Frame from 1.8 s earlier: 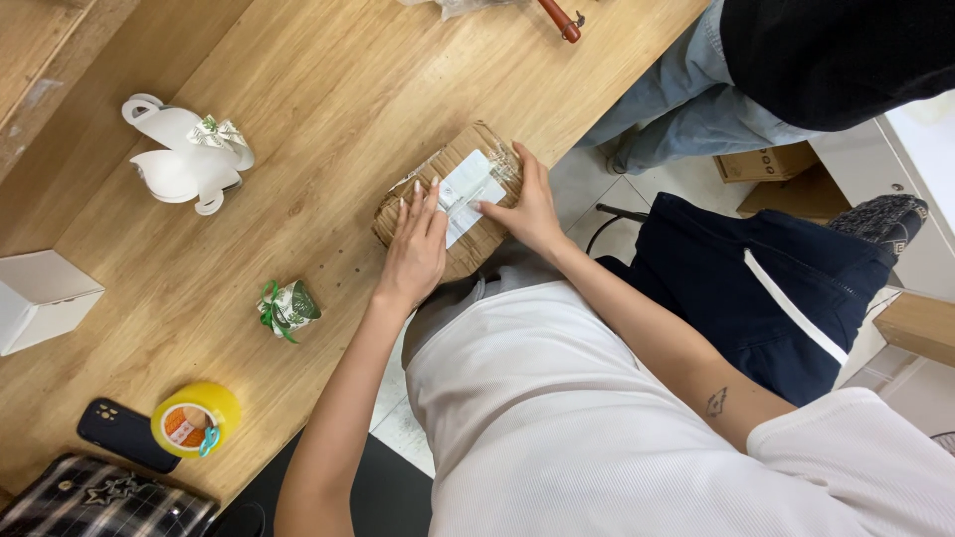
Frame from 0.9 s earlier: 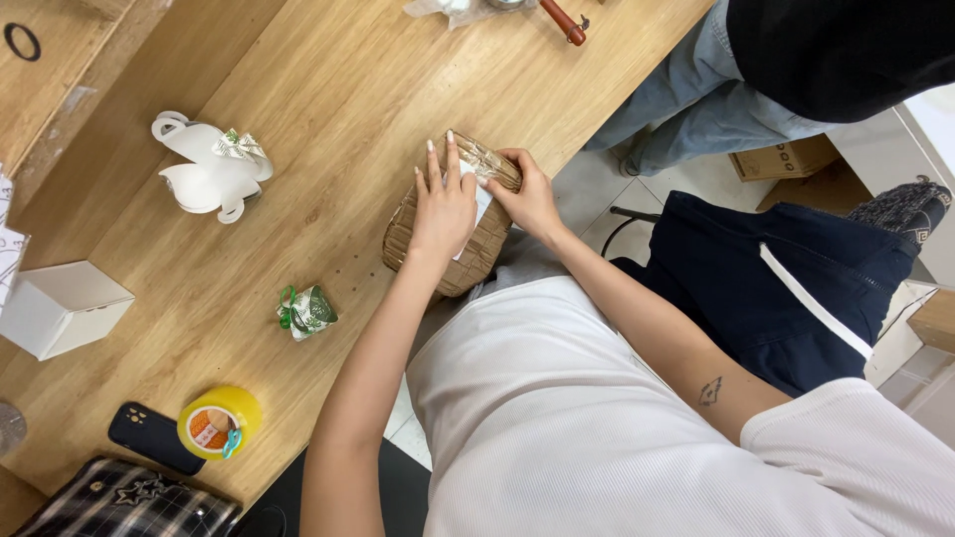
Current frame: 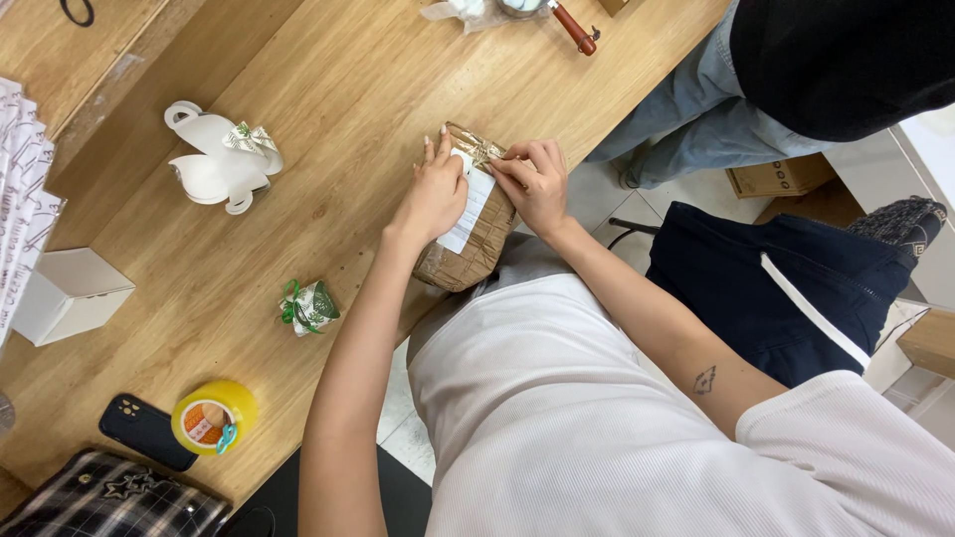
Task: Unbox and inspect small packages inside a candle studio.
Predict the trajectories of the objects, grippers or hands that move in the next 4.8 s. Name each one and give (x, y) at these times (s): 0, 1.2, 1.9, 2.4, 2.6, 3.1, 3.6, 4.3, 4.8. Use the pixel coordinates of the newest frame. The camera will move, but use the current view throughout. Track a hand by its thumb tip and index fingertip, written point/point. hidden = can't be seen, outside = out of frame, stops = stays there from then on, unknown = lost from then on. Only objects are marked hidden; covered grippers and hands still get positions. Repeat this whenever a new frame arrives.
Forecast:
brown cardboard parcel with white label: (466, 209) (453, 213) (456, 219) (455, 232) (454, 234) (452, 229) (450, 228) (446, 226) (446, 219)
strip of clear packing tape: hidden (423, 233) hidden hidden hidden hidden hidden (429, 249) (434, 249)
left hand: (462, 173)/(455, 174) (441, 165)/(444, 172) (476, 190)/(455, 181) (505, 164)/(493, 151) (495, 160)/(489, 155) (473, 163)/(476, 169) (458, 163)/(462, 159) (441, 154)/(440, 170) (421, 158)/(424, 170)
right hand: (494, 167)/(498, 161) (487, 177)/(483, 167) (484, 175)/(486, 163) (501, 184)/(507, 183) (499, 190)/(502, 187) (499, 194)/(510, 189) (502, 193)/(517, 190) (478, 198)/(459, 161) (463, 141)/(482, 146)

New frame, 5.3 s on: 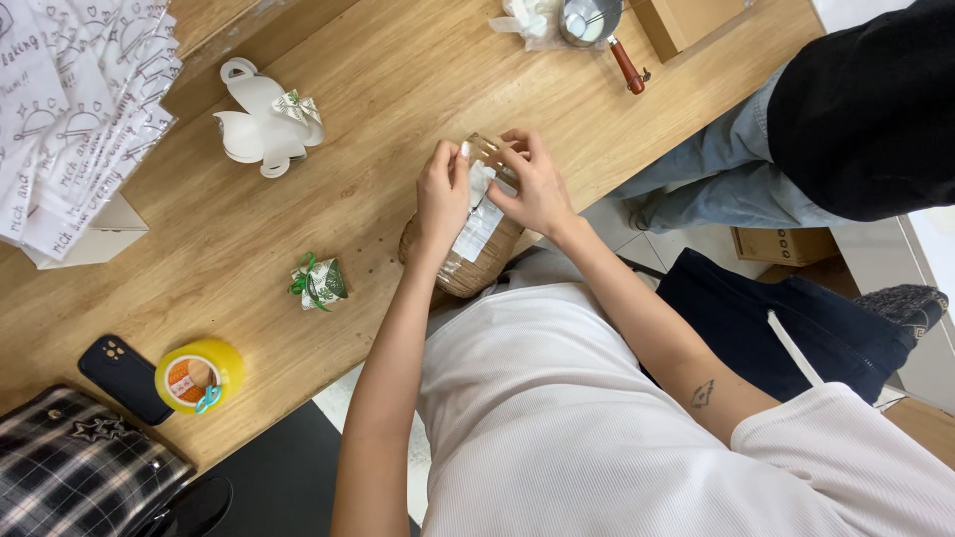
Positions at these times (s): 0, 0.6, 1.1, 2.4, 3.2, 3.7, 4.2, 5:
brown cardboard parcel with white label: (469, 219) (467, 220) (467, 219) (442, 185) (453, 182) (463, 173) (460, 174) (480, 141)
strip of clear packing tape: (467, 167) (464, 159) (464, 169) (378, 199) (350, 230) (341, 226) (365, 229) (345, 214)
left hand: (462, 148)/(459, 159) (457, 154)/(456, 162) (451, 160)/(452, 170) (335, 218)/(353, 209) (266, 285)/(275, 278) (252, 283)/(266, 274) (322, 259)/(372, 219) (338, 219)/(360, 197)
right hand: (490, 185)/(498, 158) (497, 173)/(506, 169) (487, 169)/(490, 157) (501, 131)/(512, 121) (512, 123)/(525, 114) (519, 104)/(527, 98) (518, 111)/(540, 105) (549, 92)/(544, 107)

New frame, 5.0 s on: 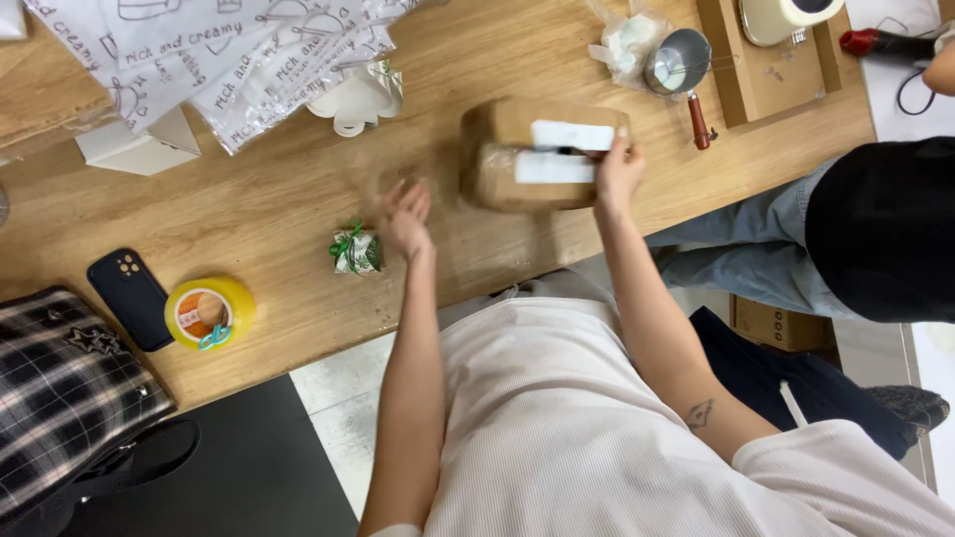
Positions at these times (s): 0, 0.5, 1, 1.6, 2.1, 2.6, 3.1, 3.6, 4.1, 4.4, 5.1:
strip of clear packing tape: (391, 191) (356, 174) (466, 182) (529, 159) (534, 160) (494, 203) (535, 201) (536, 224) (584, 249) (605, 259) (608, 172)
left hand: (384, 194)/(409, 179) (396, 196)/(383, 167) (488, 253)/(496, 226) (483, 248)/(469, 208) (467, 220)/(471, 200) (490, 211)/(471, 206) (474, 212)/(510, 203) (519, 237)/(509, 225) (575, 253)/(572, 228) (599, 264)/(595, 245) (604, 176)/(605, 165)
right hand: (621, 127)/(611, 139) (624, 122)/(651, 140) (488, 199)/(477, 185) (541, 157)/(539, 157) (565, 150)/(570, 146) (523, 200)/(526, 182) (540, 219)/(523, 200) (554, 222)/(560, 194) (605, 265)/(594, 244) (629, 271)/(637, 238) (697, 168)/(678, 157)

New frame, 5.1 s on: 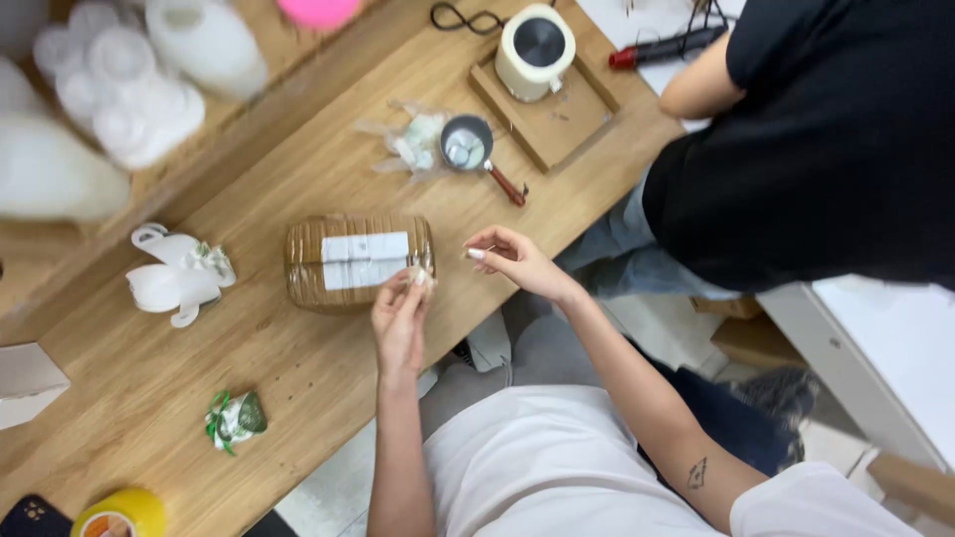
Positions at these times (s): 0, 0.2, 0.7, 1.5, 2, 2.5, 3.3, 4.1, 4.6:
strip of clear packing tape: (419, 279) (459, 247) (434, 230) (389, 199) (377, 250) (308, 347) (325, 386) (336, 398) (385, 403)
small metal pot with wooden handle: (467, 145) (467, 145) (467, 147) (558, 31) stops
clear plastic bag of wax pieces: (413, 143) (413, 143) (421, 146) (407, 122) (375, 179) (263, 309) (261, 369) (277, 376) (321, 331)
left hand: (417, 283)/(414, 274) (460, 246)/(452, 229) (429, 170)/(447, 198) (362, 179)/(377, 189) (345, 242)/(366, 252) (269, 340)/(288, 347) (292, 384)/(306, 381) (310, 395)/(313, 386) (352, 378)/(388, 366)
right hand: (475, 259)/(465, 249) (500, 194)/(511, 174) (504, 168)/(507, 169) (596, 61)/(592, 61) (492, 108)/(483, 92) (363, 231)/(318, 196) (320, 278)/(283, 303) (332, 274)/(306, 305) (348, 296)/(359, 276)

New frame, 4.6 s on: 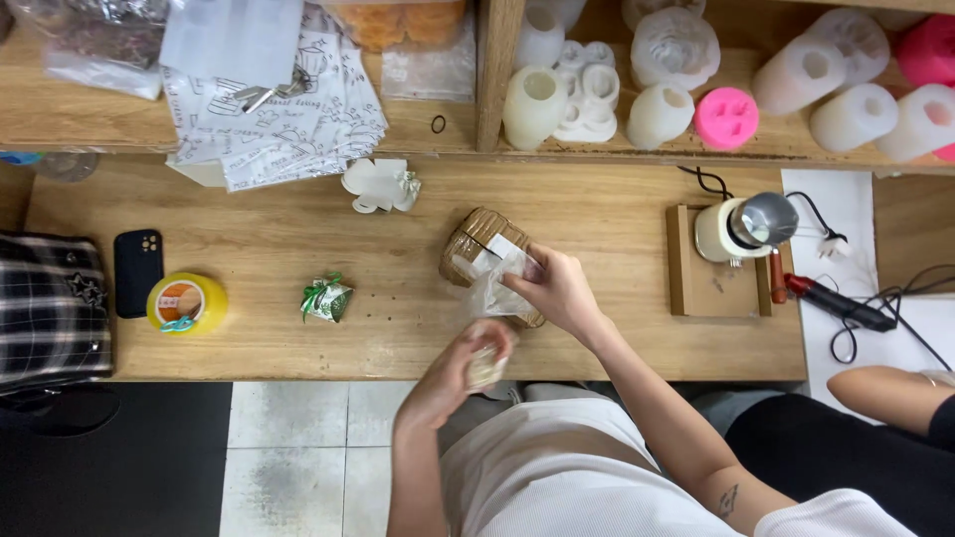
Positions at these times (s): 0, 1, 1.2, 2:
clear plastic bag of wax pieces: (500, 286) (496, 282) (493, 275) (588, 267)
left hand: (478, 332)/(504, 345) (473, 296)/(462, 295) (479, 271)/(465, 266) (610, 313)/(626, 299)
right hand: (506, 279)/(522, 271) (527, 291)/(532, 286) (528, 288)/(535, 283) (574, 297)/(575, 264)

